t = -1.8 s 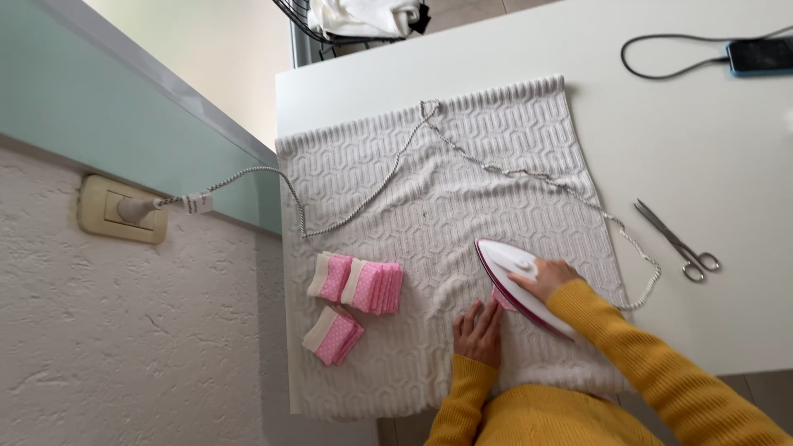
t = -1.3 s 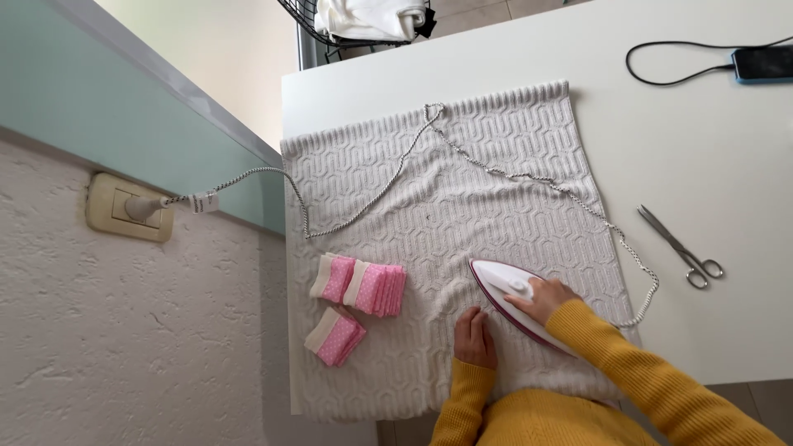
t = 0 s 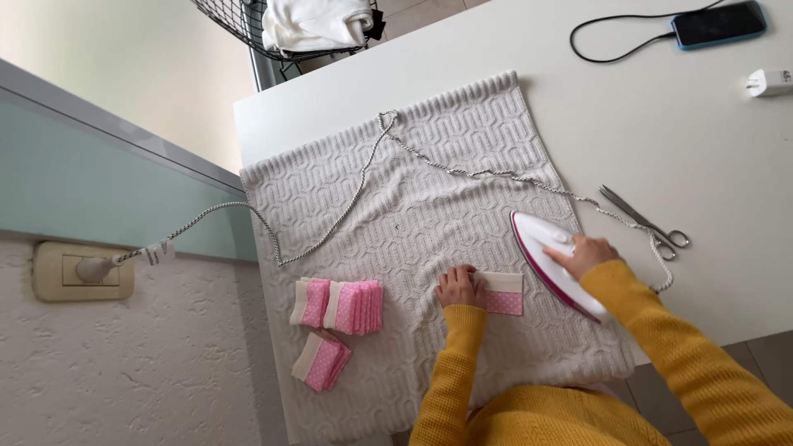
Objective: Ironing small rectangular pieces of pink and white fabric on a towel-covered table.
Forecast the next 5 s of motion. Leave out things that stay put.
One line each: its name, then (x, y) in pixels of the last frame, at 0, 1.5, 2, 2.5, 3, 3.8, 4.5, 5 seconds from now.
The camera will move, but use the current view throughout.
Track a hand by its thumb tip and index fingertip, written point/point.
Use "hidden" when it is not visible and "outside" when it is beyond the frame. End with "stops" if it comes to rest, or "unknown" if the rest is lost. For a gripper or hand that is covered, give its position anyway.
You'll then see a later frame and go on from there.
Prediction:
white and magenta iron: (555, 264) (502, 278) (504, 291) (505, 303) (503, 290) (556, 269) (535, 278) (527, 286)
pink and white fabric piece: (499, 294) (483, 308) (483, 308) (483, 308) (483, 308) (498, 290) (485, 273) (485, 273)
pink and white fabric piece: (320, 361) (320, 361) (324, 374) (323, 374) (480, 372) (483, 364) stops
left hand: (482, 281)/(472, 272) (408, 375)/(402, 368) (340, 375)/(325, 365) (322, 392)/(309, 376) (494, 378)/(486, 363) (483, 295)/(469, 293) (449, 244)/(440, 225) (468, 260)/(454, 254)
right hand: (545, 251)/(572, 247) (485, 279)/(501, 255) (490, 288)/(503, 264) (488, 300)/(509, 285) (489, 286)/(511, 275) (543, 258)/(567, 250) (520, 276)/(542, 263) (511, 275)/(533, 260)

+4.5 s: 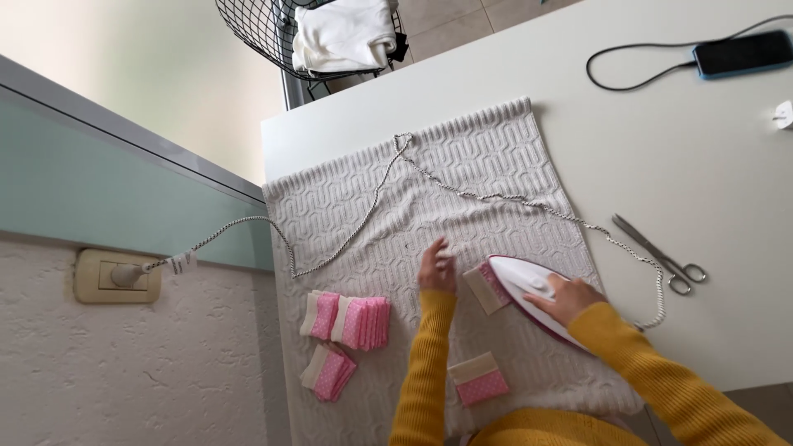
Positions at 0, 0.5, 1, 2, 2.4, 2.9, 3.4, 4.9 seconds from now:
white and magenta iron: (540, 297) (532, 304) (528, 294) (573, 296) (570, 295) (549, 307) (534, 317) (510, 328)
pink and white fabric piece: (488, 286) (488, 286) (489, 293) (462, 240) stops
pink and white fabric piece: (478, 379) (478, 379) (478, 379) (484, 379) (481, 360) (503, 309) (494, 322) (494, 322)
left hand: (455, 259)/(448, 240) (474, 275)/(461, 269) (478, 273)/(464, 272) (484, 374)/(476, 353) (478, 356)/(468, 345) (501, 318)/(466, 291) (487, 336)/(488, 324) (452, 341)/(456, 335)
right hand: (525, 294)/(548, 283) (516, 293)/(539, 279) (510, 285)/(534, 276) (559, 288)/(589, 279) (558, 285)/(587, 279) (538, 298)/(559, 289) (523, 313)/(542, 299) (495, 323)/(517, 309)

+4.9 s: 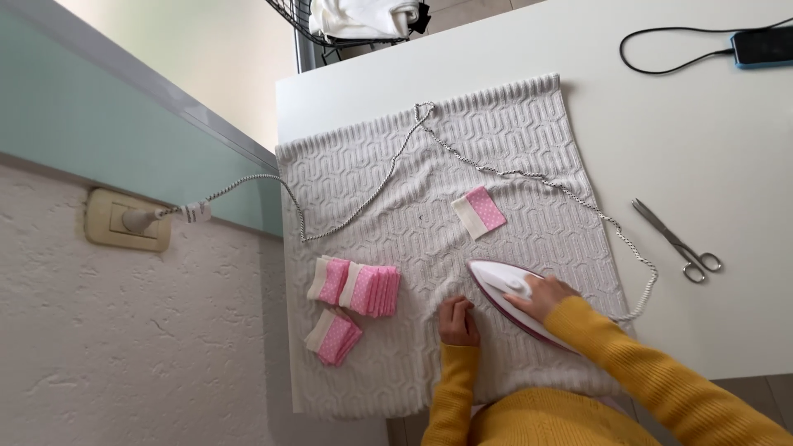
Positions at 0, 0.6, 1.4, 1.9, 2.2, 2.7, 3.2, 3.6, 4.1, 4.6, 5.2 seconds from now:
white and magenta iron: (520, 301) (519, 299) (515, 294) (516, 293) (513, 290) (522, 300) (535, 289) (586, 276) (590, 272) (532, 295) (528, 294)
pink and white fabric piece: (506, 293) (506, 293) (506, 293) (506, 293) (506, 293) (506, 293) (506, 293) (512, 288) (504, 257) hidden hidden
left hand: (462, 309)/(467, 303) (465, 309)/(470, 310) (467, 308)/(471, 309) (466, 309)/(471, 308) (466, 308)/(471, 307) (466, 309)/(472, 307) (483, 288)/(474, 277) (495, 288)/(481, 277) (503, 272)/(502, 269) (489, 319)/(488, 313) (485, 321)/(487, 313)
right hand: (506, 295)/(528, 283) (503, 294)/(525, 284) (504, 289)/(524, 278) (506, 292)/(526, 278) (504, 289)/(526, 272) (507, 290)/(527, 272) (524, 281)/(546, 270) (577, 265)/(598, 261) (582, 264)/(608, 261) (518, 291)/(542, 279) (515, 286)/(535, 280)

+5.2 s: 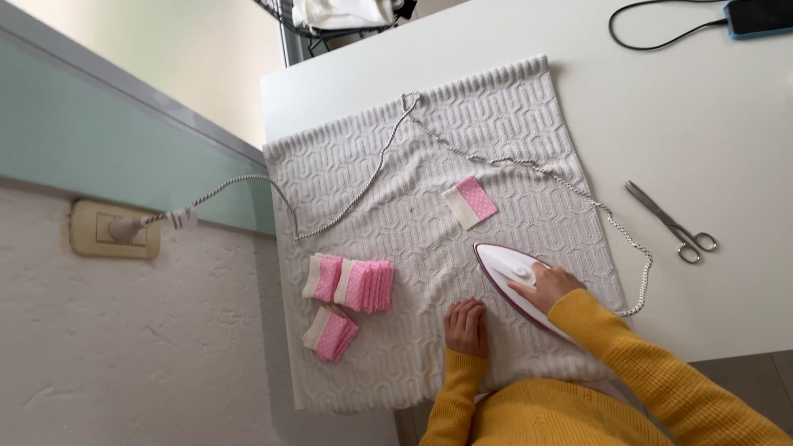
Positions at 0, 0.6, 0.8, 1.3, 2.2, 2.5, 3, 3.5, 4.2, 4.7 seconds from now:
white and magenta iron: (522, 287) (543, 279) (541, 275) (540, 279) (568, 249) (570, 250) (588, 252) (583, 254) (580, 260) (570, 281)
pink and white fabric piece: hidden (505, 279) (505, 279) (504, 278) (473, 201) stops
pink and white fabric piece: hidden hidden hidden hidden hidden hidden (370, 293) (367, 291) (455, 251) (513, 280)
left hand: (478, 316)/(480, 307) (495, 271)/(477, 262) (498, 270)/(477, 262) (494, 265)/(479, 269) (460, 197)/(458, 194) (464, 197)/(455, 196) (371, 297)/(361, 290) (372, 295)/(359, 281) (458, 264)/(462, 256) (513, 316)/(514, 296)
right hand: (509, 279)/(529, 273) (528, 270)/(553, 260) (530, 267)/(557, 262) (525, 273)/(547, 263) (555, 236)/(584, 231) (558, 239)/(587, 235) (572, 239)/(602, 229) (569, 242)/(598, 240) (568, 246)/(595, 240) (562, 292)/(581, 265)

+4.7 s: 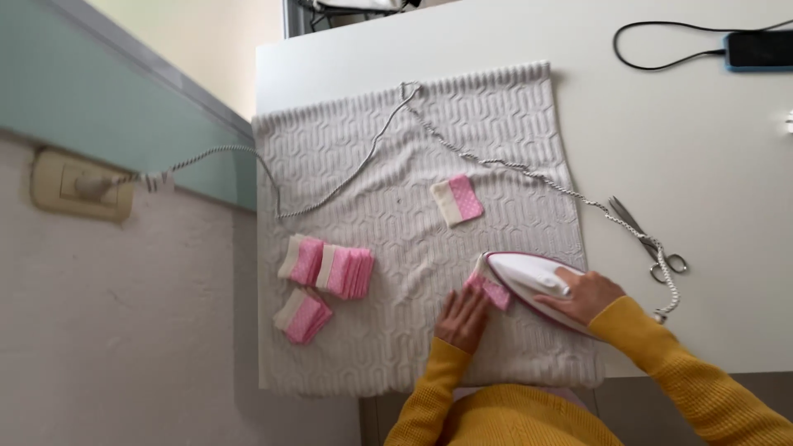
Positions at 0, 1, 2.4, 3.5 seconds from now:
white and magenta iron: (545, 289) (524, 320) (490, 288) (515, 276)
left hand: (487, 318)/(490, 299) (445, 315)/(445, 309) (443, 304)/(446, 303) (445, 292)/(450, 291)
right hand: (537, 298)/(558, 274) (517, 330)/(533, 313) (485, 291)/(505, 279) (491, 275)/(515, 267)

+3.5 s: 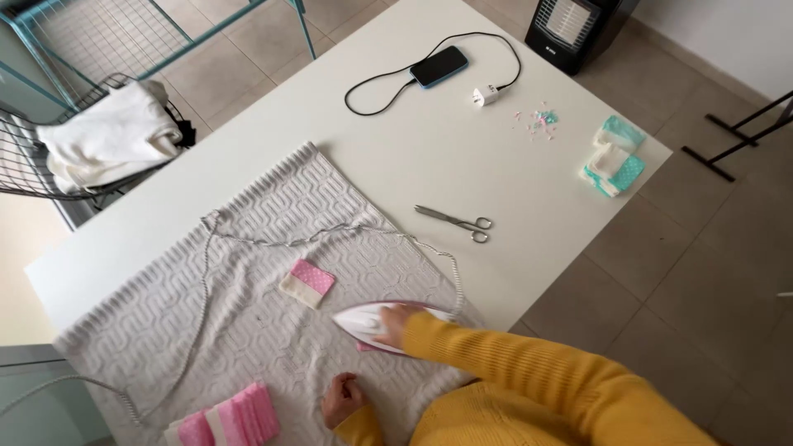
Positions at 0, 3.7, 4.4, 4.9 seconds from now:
white and magenta iron: (390, 326) (386, 339) (415, 315) (423, 304)
right hand: (370, 340)/(386, 318) (379, 344)/(387, 323) (399, 313)/(413, 295) (410, 303)/(422, 280)

